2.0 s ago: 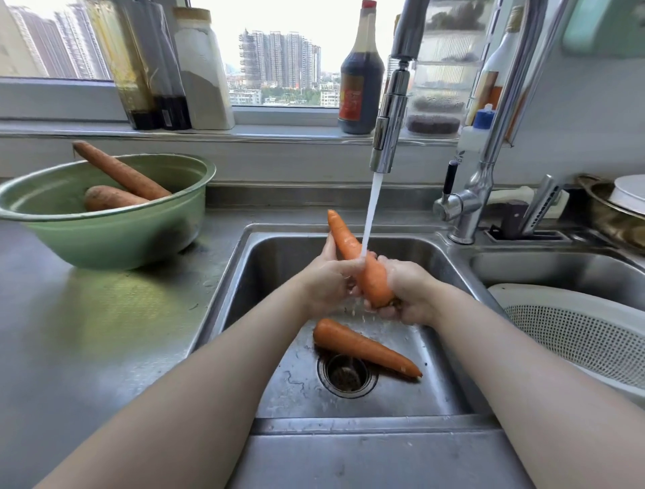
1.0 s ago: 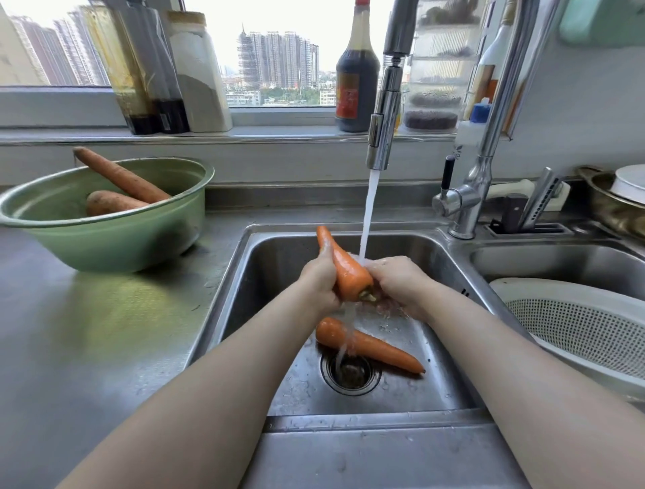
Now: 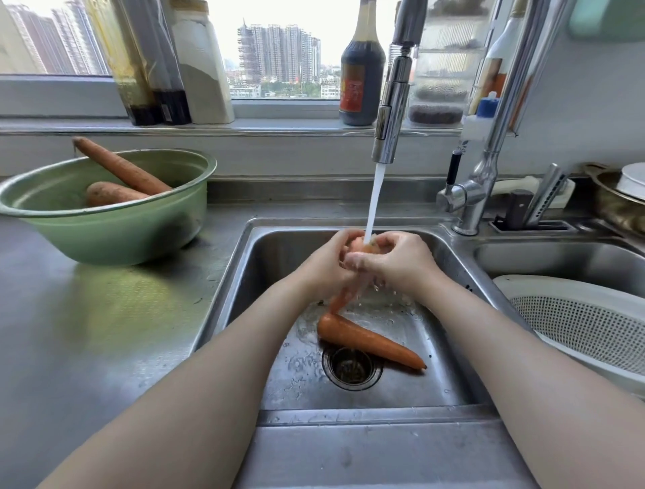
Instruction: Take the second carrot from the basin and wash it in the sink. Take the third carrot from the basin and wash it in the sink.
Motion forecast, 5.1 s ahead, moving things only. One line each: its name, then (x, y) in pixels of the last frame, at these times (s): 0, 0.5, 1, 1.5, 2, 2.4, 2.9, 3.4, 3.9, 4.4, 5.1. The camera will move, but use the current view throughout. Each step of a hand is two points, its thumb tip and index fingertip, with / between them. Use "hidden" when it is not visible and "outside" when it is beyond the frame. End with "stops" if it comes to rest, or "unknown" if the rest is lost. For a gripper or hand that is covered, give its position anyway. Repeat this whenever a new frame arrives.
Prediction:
smooth orange carrot: (352, 274) (370, 282) (368, 281) (392, 288) (377, 281) (360, 277) (371, 280) (358, 284) (370, 351) (375, 367) (375, 367)
left hand: (371, 277)/(367, 239) (336, 234)/(340, 247) (322, 227)/(341, 241) (351, 249)/(368, 242) (344, 231)/(353, 235) (318, 239)/(330, 244) (333, 238)/(344, 244) (321, 236)/(320, 253) (337, 315)/(327, 321) (324, 269)/(313, 283) (113, 187)/(117, 199)
right hand: (348, 257)/(364, 249) (355, 275)/(351, 284) (359, 270)/(347, 287) (392, 269)/(384, 297) (372, 262)/(357, 280) (356, 275)/(344, 287) (369, 265)/(354, 280) (359, 279)/(347, 288) (362, 350)/(358, 340) (329, 288)/(331, 296) (126, 198)/(147, 191)

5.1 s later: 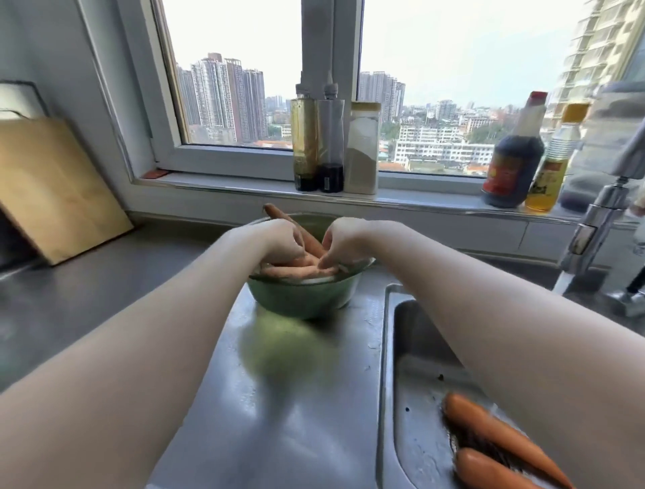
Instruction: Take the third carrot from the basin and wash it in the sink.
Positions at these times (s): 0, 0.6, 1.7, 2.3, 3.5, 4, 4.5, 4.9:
spotted carrot with a thin root: (297, 271) (310, 270) (498, 310) (487, 382) (516, 402) (529, 408) (524, 413) (524, 402)
left hand: (307, 255)/(305, 264) (303, 279)/(308, 276) (496, 321)/(474, 305) (515, 352)/(513, 371) (533, 341)/(520, 339) (510, 337)/(522, 347) (523, 347)/(518, 345) (479, 322)/(497, 330)
right hand: (316, 266)/(325, 259) (311, 276)/(329, 269) (514, 289)/(494, 322) (516, 344)/(506, 352) (532, 331)/(487, 346) (532, 331)/(496, 351) (519, 330)/(484, 356) (494, 344)/(480, 358)

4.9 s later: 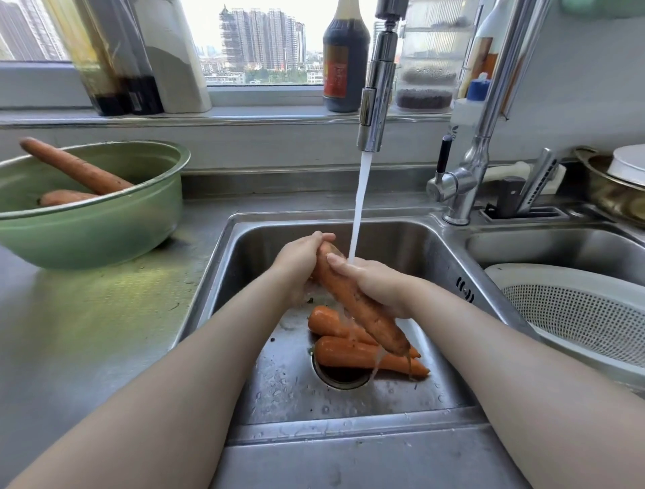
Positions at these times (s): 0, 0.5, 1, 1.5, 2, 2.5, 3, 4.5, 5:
spotted carrot with a thin root: (362, 300) (369, 299) (354, 301) (345, 287) (358, 291) (363, 294) (351, 283) (344, 282) (348, 277)
left hand: (320, 234)/(338, 238) (350, 228)/(356, 234) (341, 224)/(354, 229) (365, 229)/(360, 217) (368, 262)/(357, 221) (365, 247)/(358, 234) (307, 221)/(319, 236) (319, 224)/(304, 238) (319, 225)/(312, 234)
right hand: (329, 251)/(326, 270) (354, 228)/(329, 260) (347, 230)/(323, 259) (363, 216)/(330, 236) (375, 218)/(334, 245) (375, 220)/(338, 248) (337, 255)/(334, 286) (322, 272)/(325, 283) (337, 254)/(331, 273)

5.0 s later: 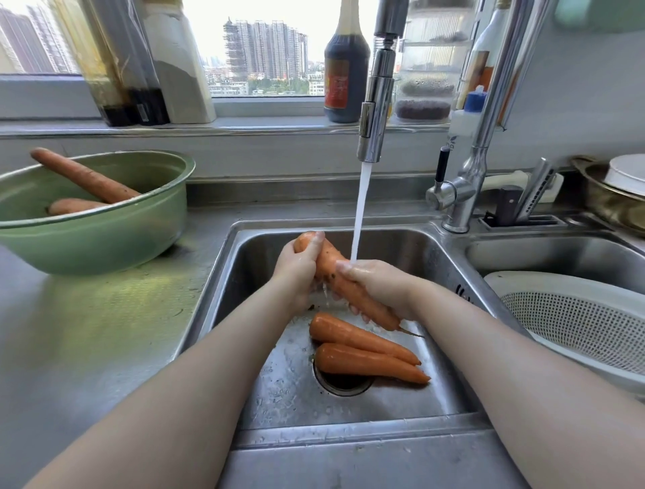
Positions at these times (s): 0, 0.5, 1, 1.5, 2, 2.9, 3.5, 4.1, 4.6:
spotted carrot with a thin root: (349, 283) (351, 284) (355, 283) (369, 296) (362, 300) (370, 303) (371, 302) (366, 305) (366, 309)
left hand: (320, 233)/(313, 242) (332, 234)/(314, 239) (325, 234)/(318, 228) (329, 237)/(344, 223) (347, 241)/(343, 234) (344, 249)/(354, 233) (336, 243)/(348, 237) (340, 249)/(345, 239) (343, 254)/(348, 238)
right hand: (338, 262)/(332, 280) (333, 262)/(332, 283) (352, 257)/(346, 275) (343, 250)/(340, 280) (359, 240)/(336, 272) (345, 243)/(335, 266) (358, 244)/(338, 256) (347, 250)/(338, 271) (340, 301)/(330, 286)

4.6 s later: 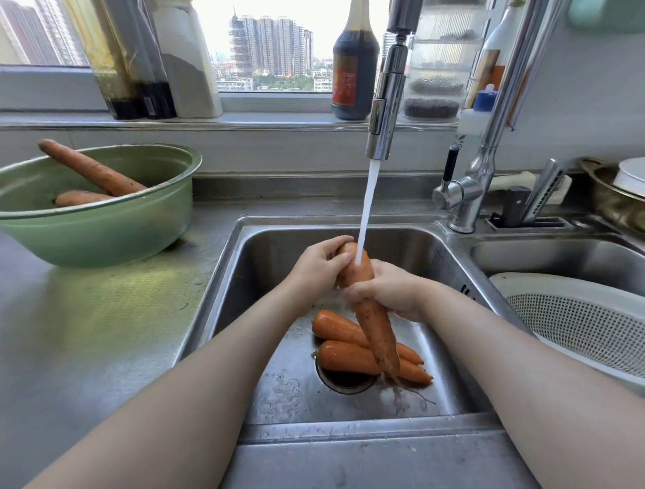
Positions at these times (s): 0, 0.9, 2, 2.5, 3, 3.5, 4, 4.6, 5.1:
spotted carrot with a thin root: (370, 308) (371, 311) (382, 312) (379, 308) (371, 315) (385, 315) (368, 311) (377, 311) (382, 306)
left hand: (348, 252)/(354, 236) (348, 248)/(357, 240) (353, 255)/(358, 237) (343, 248)/(355, 241) (345, 241)/(356, 244) (360, 254)/(367, 243) (362, 266)/(352, 241) (354, 265)/(358, 242) (350, 249)/(352, 249)
right hand: (344, 299)/(334, 283) (359, 249)/(347, 278) (366, 239)/(344, 263) (360, 244)/(349, 252) (353, 247)/(338, 278) (373, 243)/(356, 280) (358, 249)/(344, 266) (362, 248)/(341, 258) (359, 241)/(355, 263)

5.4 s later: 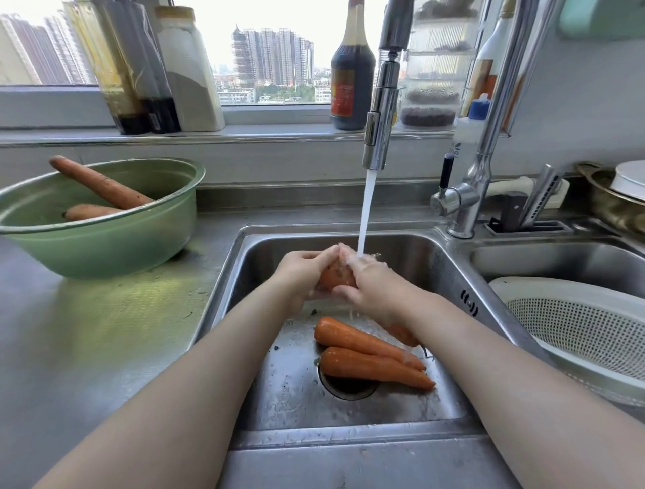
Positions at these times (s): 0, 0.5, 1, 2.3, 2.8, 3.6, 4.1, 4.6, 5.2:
spotted carrot with a thin root: (365, 297) (372, 288) (354, 305) (351, 288) (351, 284) (358, 277) (361, 276) (346, 287) (379, 289)
left hand: (338, 249)/(337, 259) (345, 259)/(345, 242) (339, 249)/(350, 248) (352, 264)/(357, 305) (353, 263)/(360, 280) (347, 255)/(353, 278) (360, 265)/(363, 279) (347, 273)/(351, 295) (336, 246)/(355, 257)
right hand: (332, 290)/(336, 244) (351, 273)/(358, 255) (354, 258)/(356, 254) (364, 255)/(368, 258) (359, 244)/(370, 252) (363, 242)/(372, 258) (366, 243)/(373, 260) (380, 249)/(375, 270) (374, 247)/(380, 281)

